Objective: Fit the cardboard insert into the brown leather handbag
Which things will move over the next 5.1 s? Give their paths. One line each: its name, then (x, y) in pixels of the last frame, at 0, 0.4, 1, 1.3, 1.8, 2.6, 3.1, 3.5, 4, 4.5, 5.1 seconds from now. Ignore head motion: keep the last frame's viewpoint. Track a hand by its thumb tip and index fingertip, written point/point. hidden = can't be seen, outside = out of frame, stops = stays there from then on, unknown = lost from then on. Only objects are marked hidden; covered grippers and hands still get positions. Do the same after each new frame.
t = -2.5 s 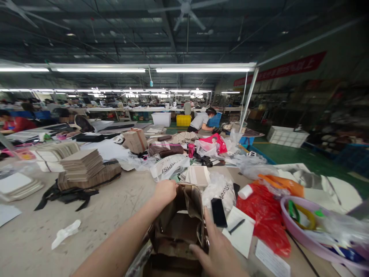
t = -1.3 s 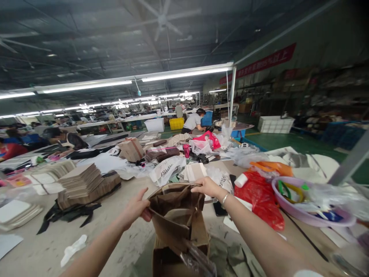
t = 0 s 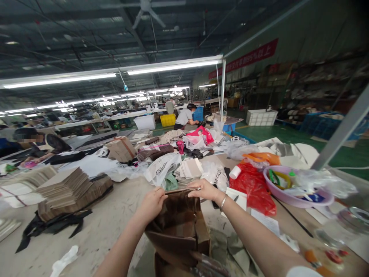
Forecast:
left hand: (166, 194)/(165, 200) (167, 193)/(167, 197) (168, 189)/(168, 191) stops
right hand: (189, 197)/(185, 191) (188, 190)/(186, 191) (189, 195)/(184, 190) (190, 193)/(183, 187) (182, 191)/(180, 183) (183, 193)/(181, 187) (183, 188)/(183, 190) (183, 189)/(182, 190) (185, 193)/(177, 186) (186, 184)/(187, 186) (197, 189)/(196, 191)

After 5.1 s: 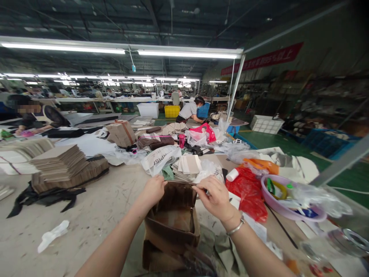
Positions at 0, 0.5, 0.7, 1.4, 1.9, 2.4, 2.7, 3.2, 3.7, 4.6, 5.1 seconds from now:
left hand: (165, 182)/(163, 185) (165, 180)/(163, 185) (165, 181)/(164, 185) (164, 177)/(163, 181) (160, 197)/(160, 190) (167, 188)/(166, 186) (167, 182)/(166, 183) stops
right hand: (198, 189)/(197, 190) (180, 187)/(179, 176) (172, 187)/(172, 179) (172, 181)/(172, 181) (174, 181)/(176, 183) (180, 183)/(181, 187) (180, 183)/(181, 187) (179, 184)/(180, 187) (179, 184)/(181, 189) (189, 184)/(191, 191) (183, 185)/(184, 186)

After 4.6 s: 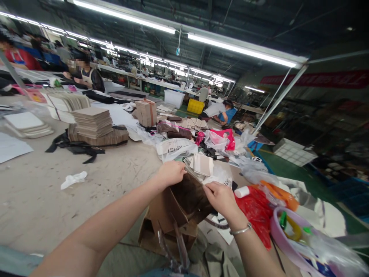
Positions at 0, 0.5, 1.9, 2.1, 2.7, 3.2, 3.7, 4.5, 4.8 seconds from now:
left hand: (186, 172)/(182, 173) (186, 172)/(181, 173) (180, 172)/(179, 172) (180, 170)/(177, 171) (181, 169)/(178, 170) (178, 179)/(180, 161) (172, 176)/(179, 170) (181, 174)/(181, 174) (182, 173)/(181, 174)
right hand: (207, 185)/(206, 192) (200, 184)/(200, 185) (191, 175)/(191, 178) (190, 175)/(191, 178) (185, 182)/(188, 177) (188, 171)/(189, 173) (192, 177)/(193, 180) stops

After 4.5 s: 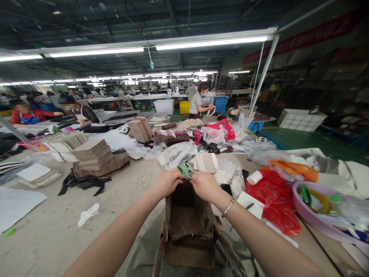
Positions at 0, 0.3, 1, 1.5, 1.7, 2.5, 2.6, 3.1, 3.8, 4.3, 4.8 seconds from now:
left hand: (181, 181)/(181, 181) (181, 180)/(181, 182) (181, 179)/(180, 181) (181, 179)/(179, 181) (182, 179)/(181, 181) (182, 179)/(181, 181) (182, 179)/(182, 181) (176, 185)/(177, 171) (177, 179)/(179, 177) (178, 180)/(181, 178) (181, 178)/(184, 178)
right hand: (192, 181)/(194, 183) (193, 180)/(195, 183) (192, 181)/(195, 184) (192, 180)/(195, 184) (193, 183)/(195, 181) (193, 176)/(191, 175) (189, 181)/(188, 175) (191, 177)/(191, 178) stops

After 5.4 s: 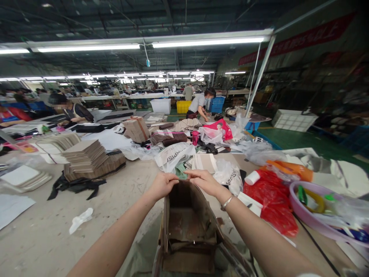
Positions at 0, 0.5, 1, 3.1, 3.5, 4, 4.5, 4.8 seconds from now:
brown leather handbag: (189, 216) (188, 215) (190, 216) (186, 218) (186, 222) (187, 217) (188, 220) (177, 227)
left hand: (178, 181)/(181, 182) (178, 186)/(179, 179) (173, 184)/(178, 183) (171, 207)/(167, 187) (156, 222)/(170, 215) (165, 212)/(175, 195) unknown
right hand: (191, 181)/(183, 174) (188, 180)/(185, 181) (188, 181)/(187, 183) (200, 216)/(198, 182) (215, 209)/(197, 190) (213, 209)/(199, 187) (182, 186)/(167, 183) (187, 190)/(178, 195)

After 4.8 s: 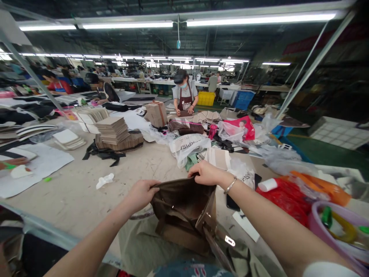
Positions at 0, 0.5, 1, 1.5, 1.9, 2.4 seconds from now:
brown leather handbag: (184, 206) (192, 207) (186, 206) (185, 201) (191, 205) (190, 206)
left hand: (158, 190)/(164, 188) (178, 200)/(181, 178) (180, 190)/(189, 188) (178, 187)/(185, 184) (188, 199)/(193, 179) (189, 174)/(188, 176)
right hand: (198, 177)/(189, 179) (201, 179)/(187, 175) (203, 183)/(184, 174) (204, 182)/(197, 181) (205, 180)/(198, 179) (210, 182)/(207, 161)

